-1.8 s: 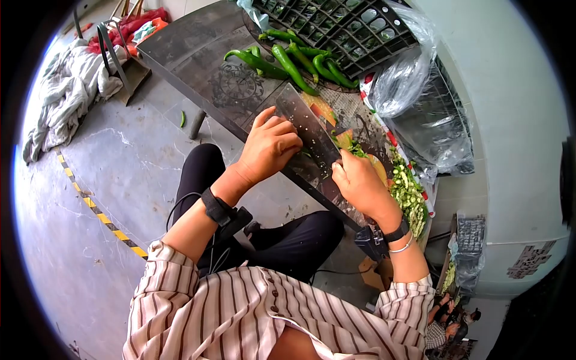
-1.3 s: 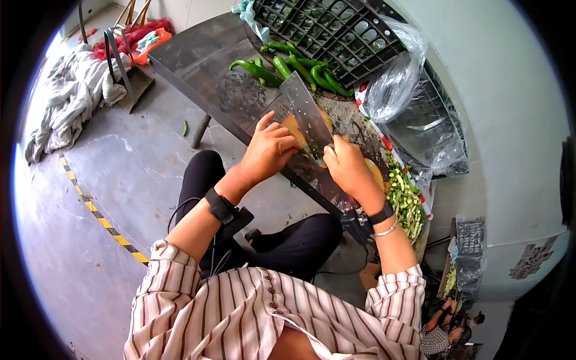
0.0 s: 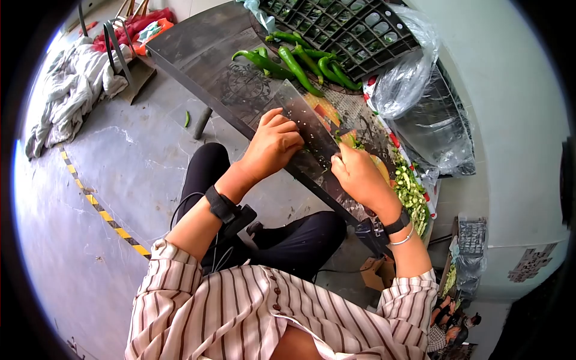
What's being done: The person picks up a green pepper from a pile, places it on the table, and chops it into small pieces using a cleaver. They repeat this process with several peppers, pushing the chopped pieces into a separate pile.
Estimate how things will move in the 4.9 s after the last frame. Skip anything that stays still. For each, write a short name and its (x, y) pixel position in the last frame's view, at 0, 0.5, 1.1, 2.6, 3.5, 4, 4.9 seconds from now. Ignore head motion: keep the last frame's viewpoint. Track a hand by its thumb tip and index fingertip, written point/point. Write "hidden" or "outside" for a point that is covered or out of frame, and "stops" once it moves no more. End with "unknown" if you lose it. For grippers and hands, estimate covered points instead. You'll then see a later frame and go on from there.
steel cleaver with red-brown handle: (311, 135) (311, 116) (297, 110) (326, 153) (396, 194) (380, 206) (373, 216)
partly sliced green pepper: (303, 137) (299, 130) (301, 144) (356, 161) stops
right hand: (332, 156)/(340, 158) (328, 138)/(335, 142) (316, 135)/(325, 138) (327, 182)/(326, 183) (392, 213)/(389, 215) (375, 225)/(374, 229) (369, 233)/(367, 234)

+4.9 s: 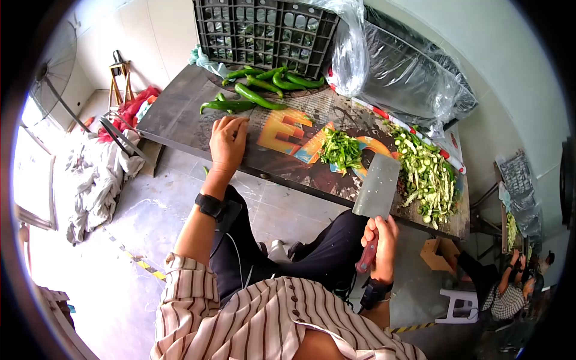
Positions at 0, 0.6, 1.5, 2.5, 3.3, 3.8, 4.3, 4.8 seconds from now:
steel cleaver with red-brown handle: (375, 195) (378, 198) (377, 200) (376, 201) (378, 202) (384, 160) (315, 126) (296, 122)
long green pepper: (241, 73) (241, 73) (241, 73) (243, 73) (293, 166) (288, 156) (292, 148) (291, 149)
left hand: (244, 121)/(245, 117) (257, 93)/(261, 82) (280, 89)/(287, 81) (234, 75)/(239, 66) (282, 159)/(292, 147) (290, 158)/(291, 140) (293, 158)/(297, 147) (292, 160)/(295, 148)
right hand: (378, 214)/(376, 216) (379, 220)/(377, 221) (377, 222)/(376, 226) (378, 222)/(376, 225) (379, 221)/(379, 227) (379, 191)/(379, 195) (335, 150)/(341, 149) (316, 139)/(321, 136)

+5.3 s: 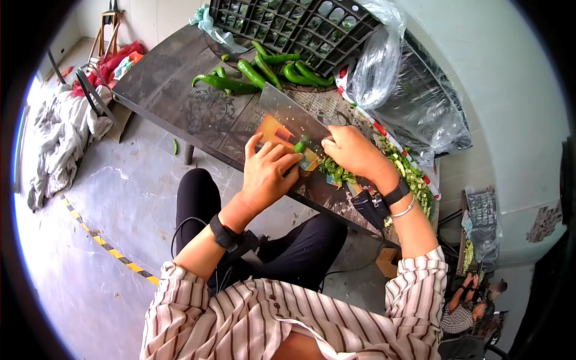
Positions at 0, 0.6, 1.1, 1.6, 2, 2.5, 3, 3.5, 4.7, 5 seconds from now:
steel cleaver with red-brown handle: (301, 123) (367, 122) (400, 206) (405, 229) (403, 241) (390, 208) (333, 144) (318, 136) (300, 132) (288, 124)
long green pepper: (292, 153) (285, 146) (271, 135) (271, 135) (280, 134) (290, 152) (288, 147) stops
left hand: (292, 165)/(300, 153) (279, 146)/(291, 135) (309, 130)/(312, 122) (403, 140)/(413, 123) (300, 139)/(307, 120) (286, 154)/(301, 144) (286, 158)/(296, 149) (286, 159)/(289, 152) stops
right hand: (324, 139)/(331, 139) (363, 141)/(359, 148) (391, 222)/(389, 226) (397, 243)/(393, 245) (394, 252)/(391, 256) (380, 229)/(379, 234) (335, 173)/(334, 181) (320, 169)/(324, 177) (312, 161)/(320, 166) (304, 150)/(314, 155)

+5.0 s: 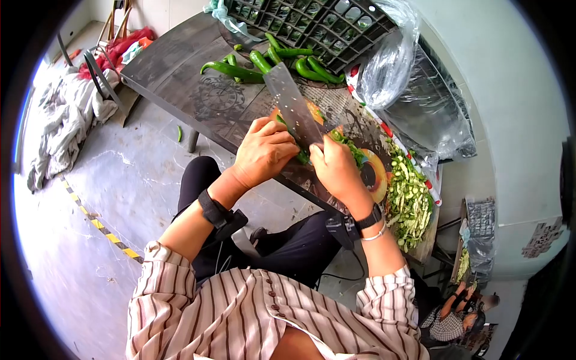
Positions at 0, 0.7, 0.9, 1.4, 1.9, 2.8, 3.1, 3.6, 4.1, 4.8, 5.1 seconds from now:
steel cleaver with red-brown handle: (298, 118) (272, 90) (272, 86) (352, 119) (356, 175) (355, 193) (374, 212) (409, 259) (408, 220) (398, 203) (426, 227)
long green pepper: (293, 140) (296, 150) (296, 147) (297, 142) (299, 144) (299, 156) (307, 152) (378, 206) (372, 209) (368, 209) (373, 211)
left hand: (292, 152)/(296, 148) (294, 151)/(295, 149) (293, 151)/(297, 147) (289, 151)/(301, 140) (285, 143)/(312, 129) (289, 172)/(295, 163) (296, 162)/(304, 157) (374, 208)/(379, 206) (367, 213)/(369, 212) stops
right hand: (312, 144)/(321, 150) (288, 110)/(294, 112) (285, 103)/(291, 104) (355, 142)/(350, 151) (354, 194)/(351, 199) (349, 215)/(346, 219) (366, 232)/(360, 235) (398, 269)/(395, 271) (392, 235)/(389, 236) (383, 219)/(381, 223) (412, 235)/(410, 235)

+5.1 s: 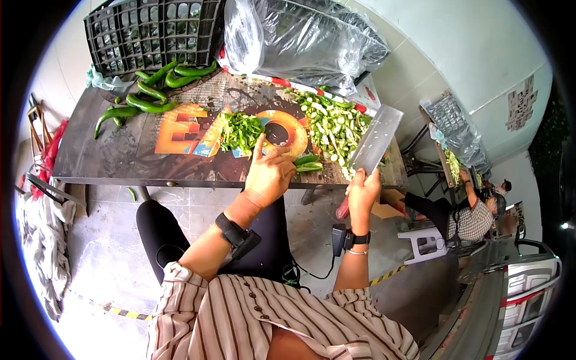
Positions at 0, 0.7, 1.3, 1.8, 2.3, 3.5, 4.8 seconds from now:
steel cleaver with red-brown handle: (371, 149) (373, 171) (345, 157) (326, 157) (313, 159) (295, 160) (232, 155)
long green pepper: (301, 164) (305, 163) (180, 146) (183, 146) (180, 145) (175, 152) (186, 160)
left hand: (292, 167)/(292, 168) (297, 168)/(302, 148) (173, 154)/(173, 136) (183, 151)/(183, 135) (174, 157)/(190, 148) (158, 159)/(167, 143) (182, 155)/(186, 145)
right hand: (359, 165)/(358, 166) (361, 190)/(361, 189) (334, 183)/(333, 179) (319, 185)/(318, 183) (308, 186)/(307, 187) (293, 188)/(292, 189) (246, 182)/(254, 190)

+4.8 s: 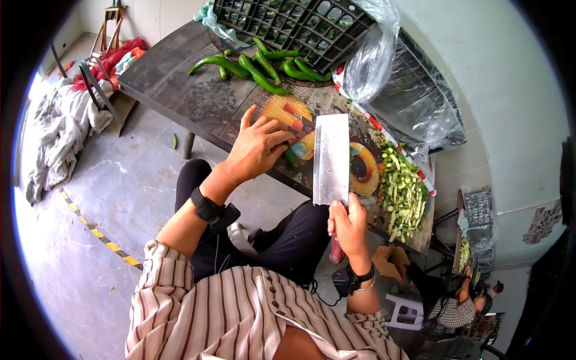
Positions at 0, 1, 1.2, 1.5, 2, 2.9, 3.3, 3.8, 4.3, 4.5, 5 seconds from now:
steel cleaver with red-brown handle: (331, 171) (320, 151) (316, 149) (313, 145) (311, 146) (303, 135) (310, 139) (308, 142) (310, 129) (307, 138) (304, 138)
left hand: (283, 145)/(292, 139) (287, 151)/(294, 147) (286, 152)/(293, 149) (285, 152)/(292, 149) (286, 152)/(293, 149) (286, 151)/(292, 148) (287, 151)/(292, 148) (285, 154)/(291, 150) stops
right hand: (333, 199)/(334, 208) (333, 177)/(342, 178) (331, 175)/(341, 176) (330, 173)/(340, 174) (329, 172)/(339, 173) (316, 158)/(324, 159) (326, 163)/(334, 166) (322, 166)/(333, 168) (321, 153)/(328, 157) (321, 162)/(330, 165) (320, 162)/(330, 165)

